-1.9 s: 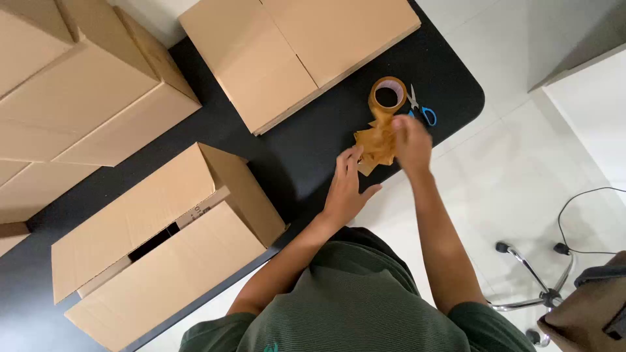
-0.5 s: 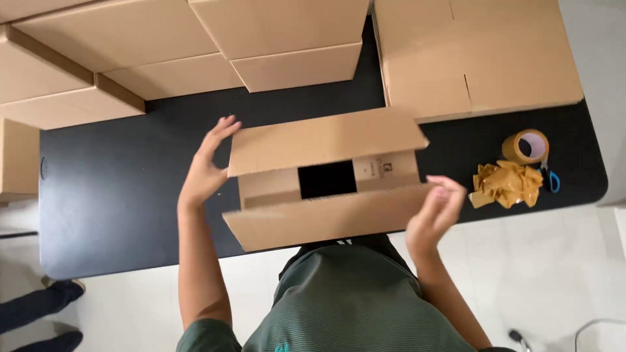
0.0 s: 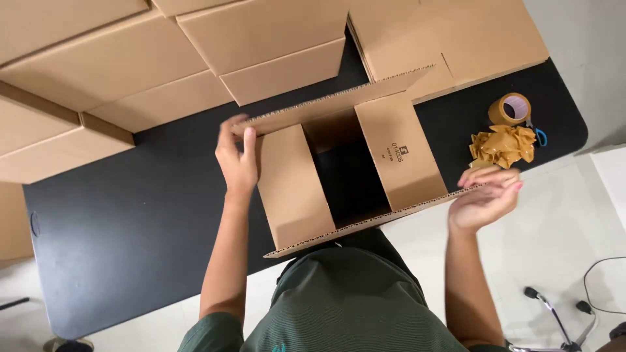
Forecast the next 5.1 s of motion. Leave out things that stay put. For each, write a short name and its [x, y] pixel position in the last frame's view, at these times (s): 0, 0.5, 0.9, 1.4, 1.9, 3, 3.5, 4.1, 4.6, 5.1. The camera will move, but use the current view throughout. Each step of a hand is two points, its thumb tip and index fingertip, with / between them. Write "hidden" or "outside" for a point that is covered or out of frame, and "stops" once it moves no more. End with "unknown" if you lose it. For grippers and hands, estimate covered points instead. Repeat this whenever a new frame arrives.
cardboard box with printed inner flap: [347, 168] [334, 169] [336, 176] [344, 178] [351, 169] [614, 29] [518, 15] [481, 12] [460, 29] [460, 29]
left hand: [250, 127]/[243, 128] [337, 226]/[331, 207] [270, 247]/[262, 238] [339, 275]/[321, 248] [347, 223]/[354, 206] [494, 73]/[507, 63] [446, 97]/[449, 74] [415, 106]/[422, 84] [420, 115]/[419, 106] [257, 84]/[247, 69]
right hand: [523, 188]/[487, 183] [359, 204]/[359, 201] [417, 179]/[429, 175] [395, 133]/[382, 93] [362, 92]/[349, 89] outside/[598, 31] [537, 64]/[520, 54] [482, 80]/[480, 63] [439, 84]/[438, 76] [351, 23]/[348, 16]

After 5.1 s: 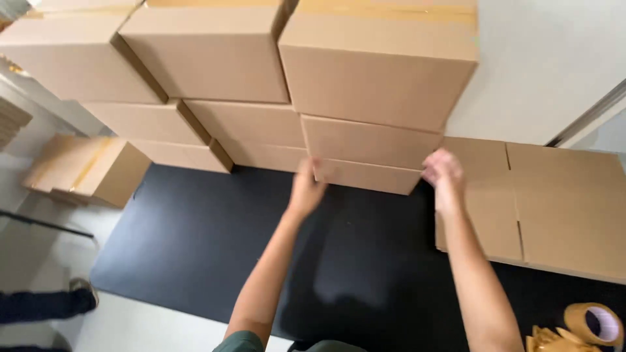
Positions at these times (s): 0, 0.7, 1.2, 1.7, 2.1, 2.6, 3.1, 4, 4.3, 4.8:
cardboard box with tan tape: [379, 61] [384, 68] [397, 138] [421, 261] [390, 261] [398, 274] stops
strip of tan packing tape: [381, 10] [382, 21] [393, 119] [376, 259] [353, 257] [375, 274] stops
left hand: [329, 175]/[328, 162] [291, 91]/[284, 73] [255, 200]/[261, 190] [342, 305]/[344, 302] [327, 291]/[322, 280] [363, 267]/[386, 255] [359, 260]/[387, 259] [363, 258]/[381, 263] [362, 259]/[377, 266] [369, 259]/[382, 269]
right hand: [431, 164]/[431, 158] [464, 108]/[465, 93] [524, 244]/[531, 217] [424, 328]/[432, 305] [383, 349]/[377, 329] [392, 346]/[410, 311] stops

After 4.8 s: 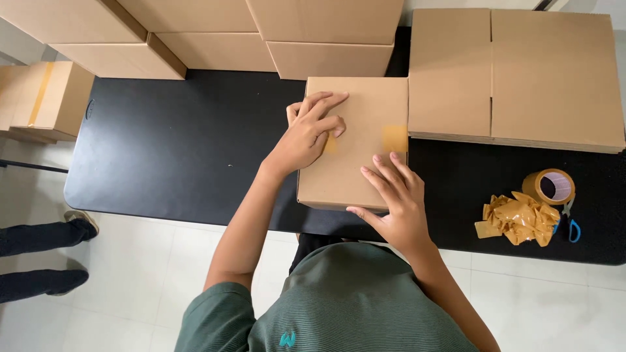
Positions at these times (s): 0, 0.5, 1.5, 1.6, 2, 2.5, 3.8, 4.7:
cardboard box with tan tape: [354, 142] [352, 145] [349, 143] [344, 143] [307, 152] [317, 164] [329, 164] [328, 165]
strip of tan packing tape: [331, 143] [325, 145] [299, 128] [298, 129] [299, 150] [328, 168] [338, 170] [331, 166]
left hand: [325, 130]/[337, 137] [335, 135]/[336, 138] [283, 129]/[282, 114] [278, 134]/[264, 104] [258, 154]/[232, 146] [287, 176]/[266, 143] [305, 183]/[274, 144] [305, 185]/[273, 146]
right hand: [348, 207]/[361, 170] [349, 206]/[363, 171] [299, 141]/[309, 149] [295, 138]/[305, 149] [351, 151]/[347, 164] [398, 178]/[393, 186] [412, 186]/[414, 191] [393, 188]/[387, 164]

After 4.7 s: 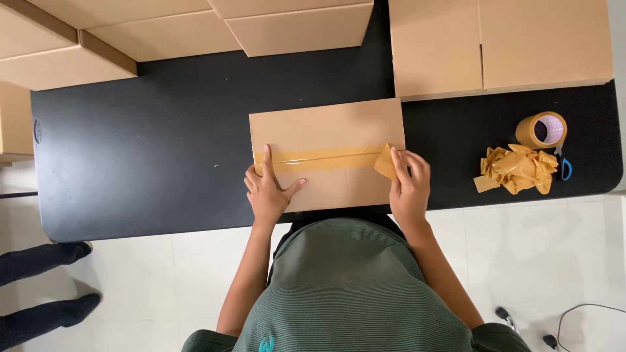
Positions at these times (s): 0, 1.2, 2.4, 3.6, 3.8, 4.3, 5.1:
strip of tan packing tape: [333, 158] [325, 159] [321, 155] [299, 159] [290, 159] [280, 166] [258, 169]
left hand: [307, 182]/[264, 146] [305, 184]/[262, 147] [300, 189]/[265, 150] [297, 186]/[267, 151] [298, 186]/[264, 150] [284, 182]/[247, 153] [257, 185]/[237, 162]
right hand: [400, 170]/[392, 149] [367, 162]/[364, 157] [363, 159]/[393, 143] [295, 178]/[290, 170] [313, 173]/[323, 157] [243, 202]/[249, 174] [230, 199]/[232, 171]

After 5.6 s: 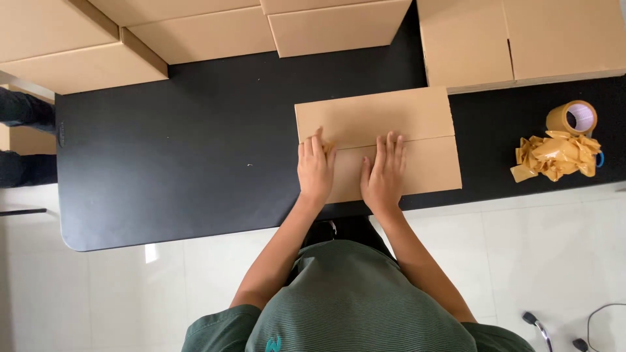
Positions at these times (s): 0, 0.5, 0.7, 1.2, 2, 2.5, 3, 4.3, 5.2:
strip of tan packing tape: [328, 147] [298, 156] [297, 156] [274, 162] [271, 162] [313, 150] [429, 146] [594, 145] hidden
left hand: [338, 152]/[322, 131] [284, 154]/[283, 148] [281, 154]/[280, 149] [248, 166]/[250, 160] [254, 163]/[250, 162] [307, 152]/[305, 139] [432, 158]/[423, 128] [380, 149]/[363, 122] [351, 176]/[347, 95]

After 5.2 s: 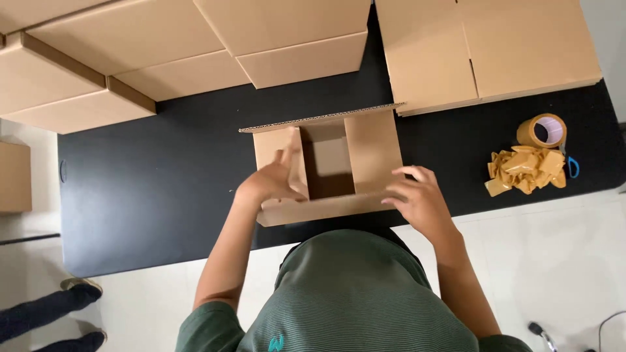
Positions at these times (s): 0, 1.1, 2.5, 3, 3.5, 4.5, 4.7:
cardboard box with tan tape: [328, 164] [310, 155] [320, 142] [338, 118] [342, 125] [346, 148] [345, 147]
left hand: [302, 204]/[293, 130] [257, 208]/[261, 202] [255, 192]/[264, 179] [240, 183]/[257, 175] [243, 179]/[274, 172] [268, 179]/[261, 158] [280, 180]/[277, 160]
right hand: [384, 201]/[385, 191] [377, 175]/[368, 170] [402, 169]/[396, 162] [401, 164]/[392, 134] [327, 206]/[315, 159] [296, 173]/[292, 170] [302, 165]/[294, 161]

